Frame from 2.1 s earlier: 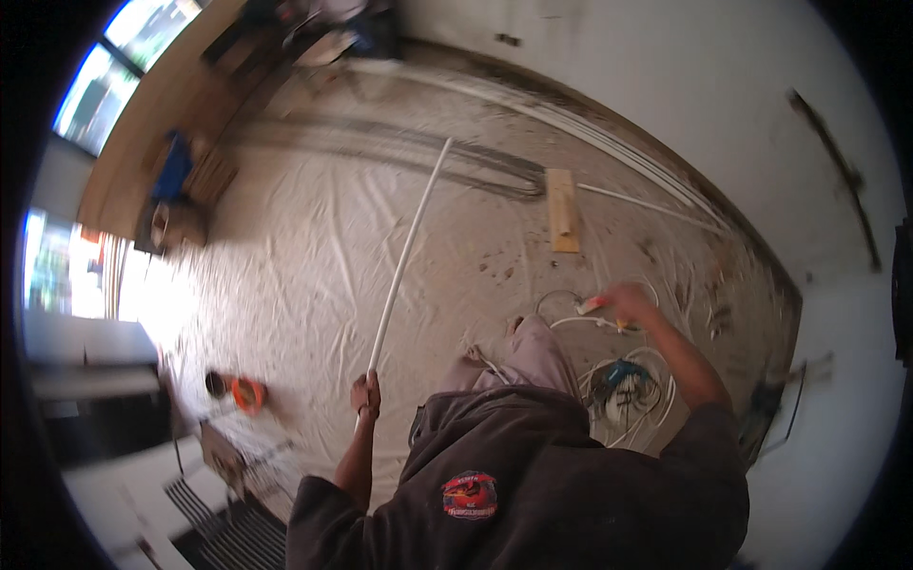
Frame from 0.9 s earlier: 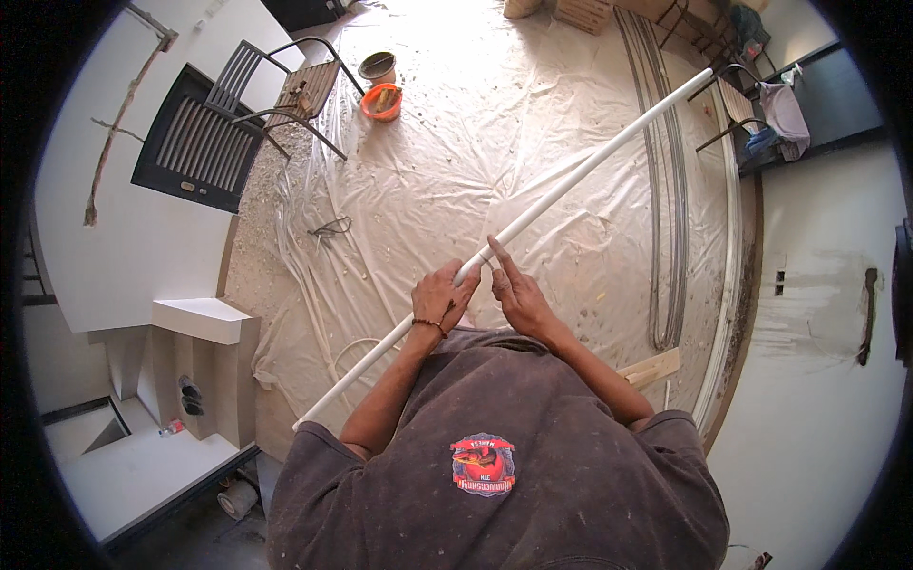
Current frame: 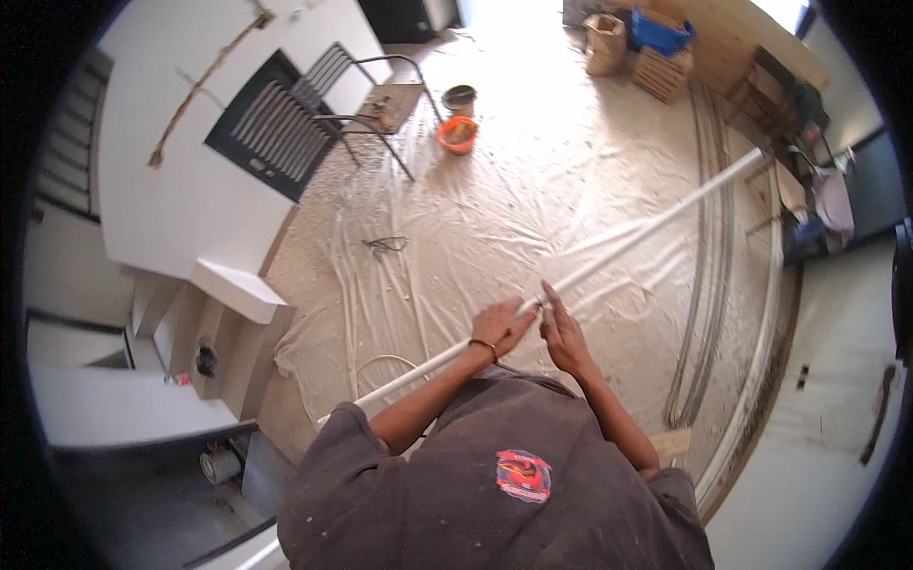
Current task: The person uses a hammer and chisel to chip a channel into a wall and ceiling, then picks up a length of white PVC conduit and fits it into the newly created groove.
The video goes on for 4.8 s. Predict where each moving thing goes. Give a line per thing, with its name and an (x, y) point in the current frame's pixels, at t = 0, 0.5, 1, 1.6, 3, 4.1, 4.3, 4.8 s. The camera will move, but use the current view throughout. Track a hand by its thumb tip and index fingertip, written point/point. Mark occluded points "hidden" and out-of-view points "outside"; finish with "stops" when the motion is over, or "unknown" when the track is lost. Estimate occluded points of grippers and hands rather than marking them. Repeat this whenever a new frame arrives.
white PVC conduit: (534, 302) (556, 327) (556, 346) (556, 351) (522, 382) stops
red utility knife: (545, 306) (564, 331) (566, 347) (566, 349) (529, 378) stops
left hand: (534, 309)/(517, 314) (548, 339)/(543, 353) (554, 356)/(550, 367) (555, 363)/(549, 366) (508, 387)/(517, 390) (512, 384)/(520, 385) stops
right hand: (547, 313)/(548, 282) (569, 333)/(563, 303) (576, 346)/(562, 325) (577, 343)/(556, 346) (531, 376)/(516, 374) (537, 372)/(524, 371) stops

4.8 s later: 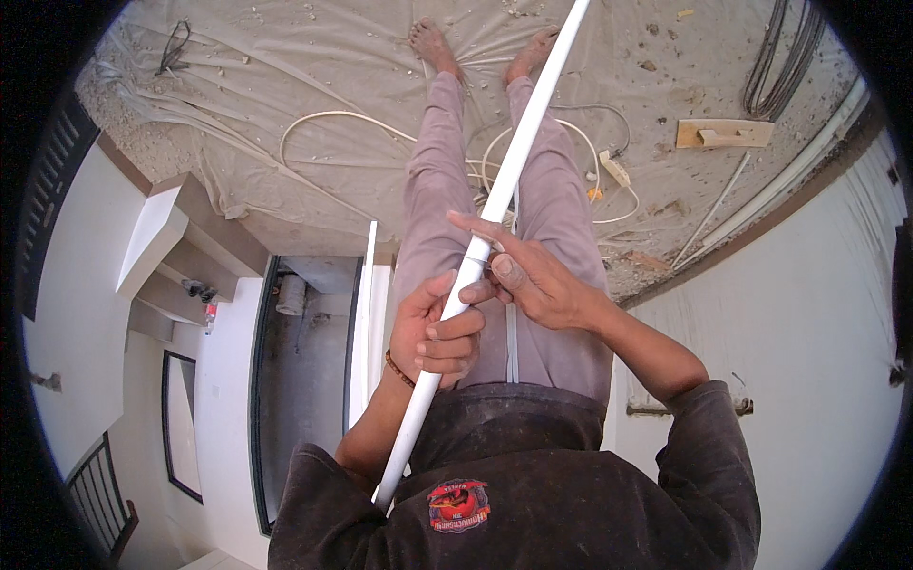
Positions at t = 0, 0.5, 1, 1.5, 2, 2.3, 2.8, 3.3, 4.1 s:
white PVC conduit: (476, 256) (479, 259) (496, 269) (497, 273) (503, 276) (510, 277) (513, 276) (511, 277) (514, 283)
red utility knife: (489, 262) (491, 264) (510, 273) (511, 277) (516, 281) (522, 281) stops
left hand: (448, 274)/(463, 298) (454, 275)/(472, 299) (486, 282)/(504, 314) (503, 299)/(509, 299) (499, 297)/(510, 304) (485, 288)/(520, 310) (492, 292)/(509, 326) (516, 298)/(526, 317) (507, 304)/(511, 316)
right hand: (500, 260)/(463, 217) (500, 263)/(465, 233) (522, 276)/(484, 254) (518, 280)/(492, 254) (519, 280)/(497, 262) (528, 280)/(502, 263) (535, 282)/(499, 263) (532, 283)/(504, 263) (530, 285)/(509, 269)

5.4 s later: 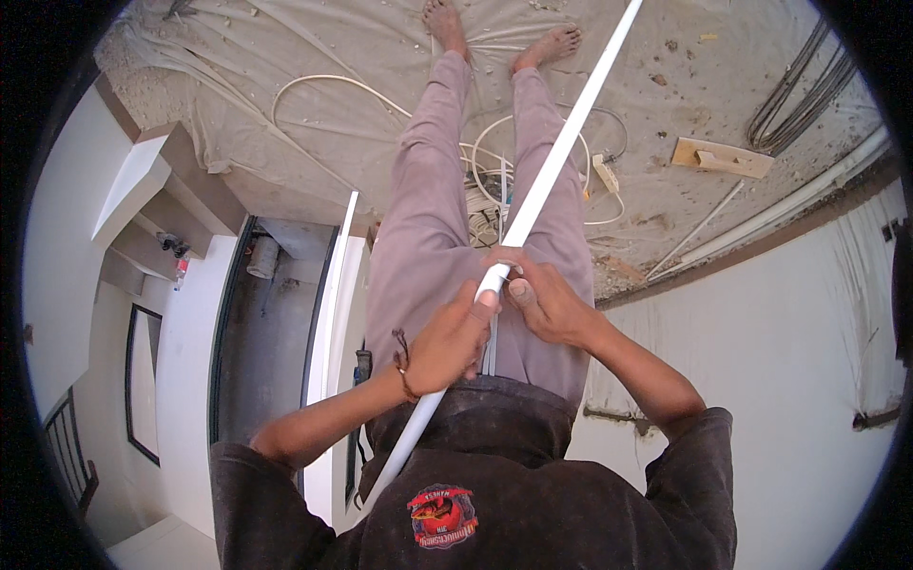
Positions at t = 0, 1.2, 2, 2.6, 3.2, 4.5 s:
white PVC conduit: (495, 276) (497, 275) (494, 278) (488, 277) (446, 287) hidden
red utility knife: (509, 278) (509, 281) (508, 279) (503, 276) (614, 306) (495, 333)
left hand: (486, 295)/(494, 309) (484, 288)/(501, 315) (481, 289)/(492, 316) (486, 303)/(471, 298) (423, 319)/(434, 348) outside
right hand: (514, 281)/(491, 261) (509, 285)/(488, 256) (508, 284)/(488, 264) (506, 281)/(487, 260) (606, 278)/(606, 251) (455, 336)/(476, 307)

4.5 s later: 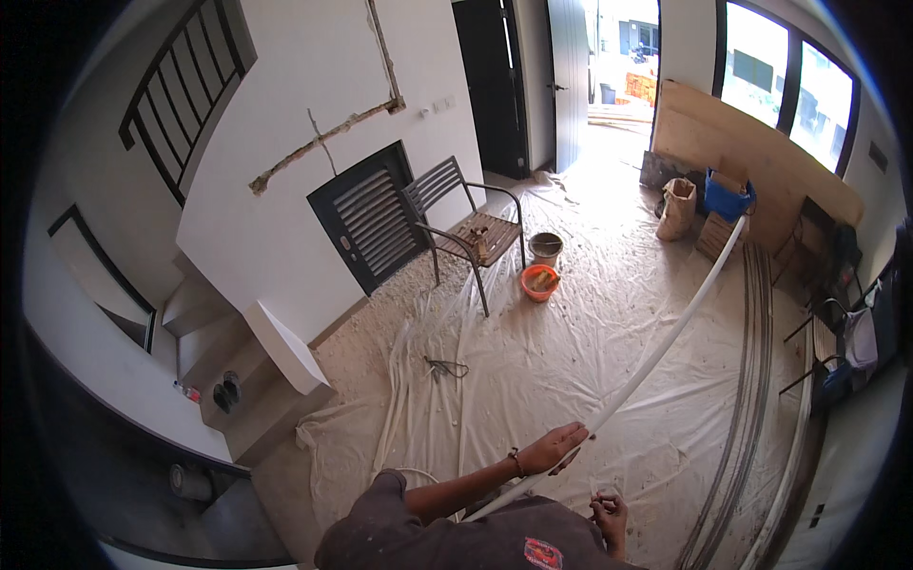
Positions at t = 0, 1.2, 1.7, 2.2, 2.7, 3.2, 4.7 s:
white PVC conduit: (606, 413) (564, 472) (537, 471) (544, 468) (531, 470) (529, 466) (576, 518)
red utility knife: (605, 503) outside hidden hidden hidden hidden (585, 569)
left hand: (585, 432)/(588, 443) (509, 474)/(500, 468) (521, 464)/(510, 461) (514, 469)/(504, 466) (499, 458)/(490, 453) (503, 460)/(495, 456) (551, 480)/(540, 480)
right hand: (596, 504)/(600, 501) (611, 567)/(618, 568) outside outside outside outside (589, 559)/(591, 561)

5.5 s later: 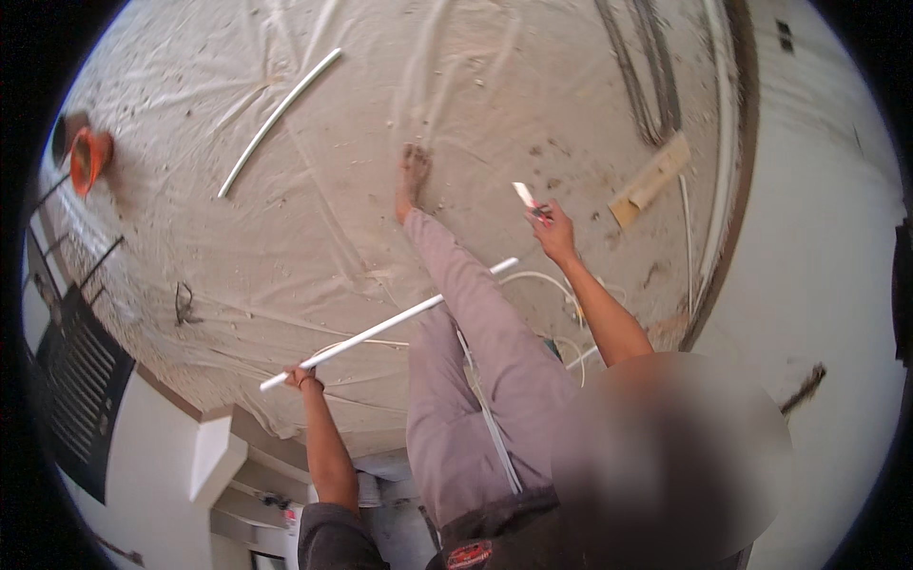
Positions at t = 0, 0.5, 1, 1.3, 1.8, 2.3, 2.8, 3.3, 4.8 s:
white PVC conduit: (388, 323) (317, 356) (249, 443) outside (186, 547) hidden hidden hidden hidden
red utility knife: (536, 208) (575, 355) hidden hidden hidden hidden hidden hidden hidden
left hand: (285, 360)/(287, 366) (245, 416)/(241, 419) (164, 481)/(179, 459) unknown
right hand: (529, 215)/(539, 210) (576, 353)/(581, 344) (579, 270)/(578, 258) (215, 83)/(256, 55) unknown

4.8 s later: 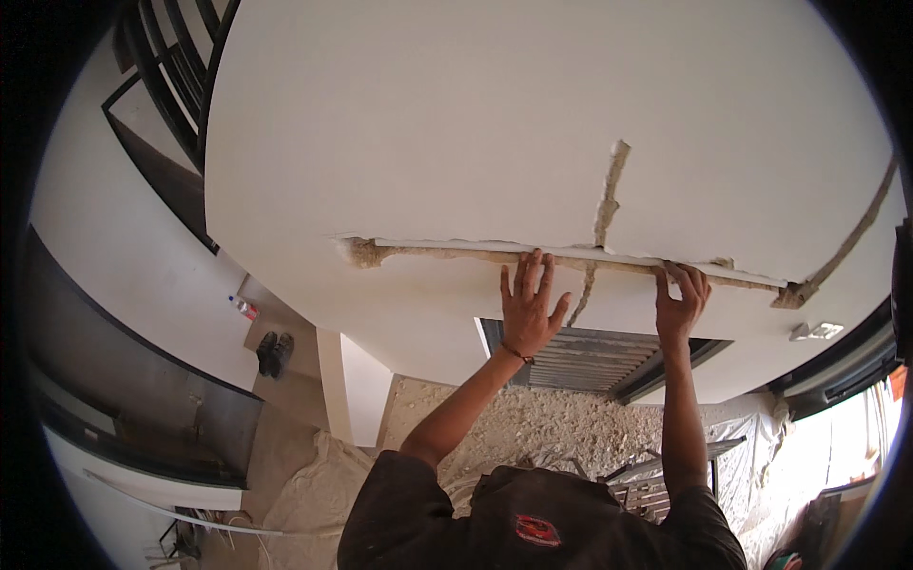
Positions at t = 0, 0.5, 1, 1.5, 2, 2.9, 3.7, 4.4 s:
white PVC conduit: (585, 255) (613, 263) (640, 263) (649, 261) (629, 252) (614, 248) (611, 247) (647, 238)
left hand: (566, 293)/(549, 257) (565, 296)/(544, 260) (568, 298)/(556, 261) (590, 291)/(583, 260) (591, 290)/(591, 258) (596, 283)/(595, 250) (577, 282)/(578, 252) (583, 280)/(589, 250)
right hand: (662, 273)/(669, 264) (704, 287)/(716, 281) (704, 282)/(719, 283) (708, 279)/(719, 273) (696, 318)/(704, 309) (463, 516)/(455, 514) (547, 478)/(533, 475) (629, 450)/(615, 448)

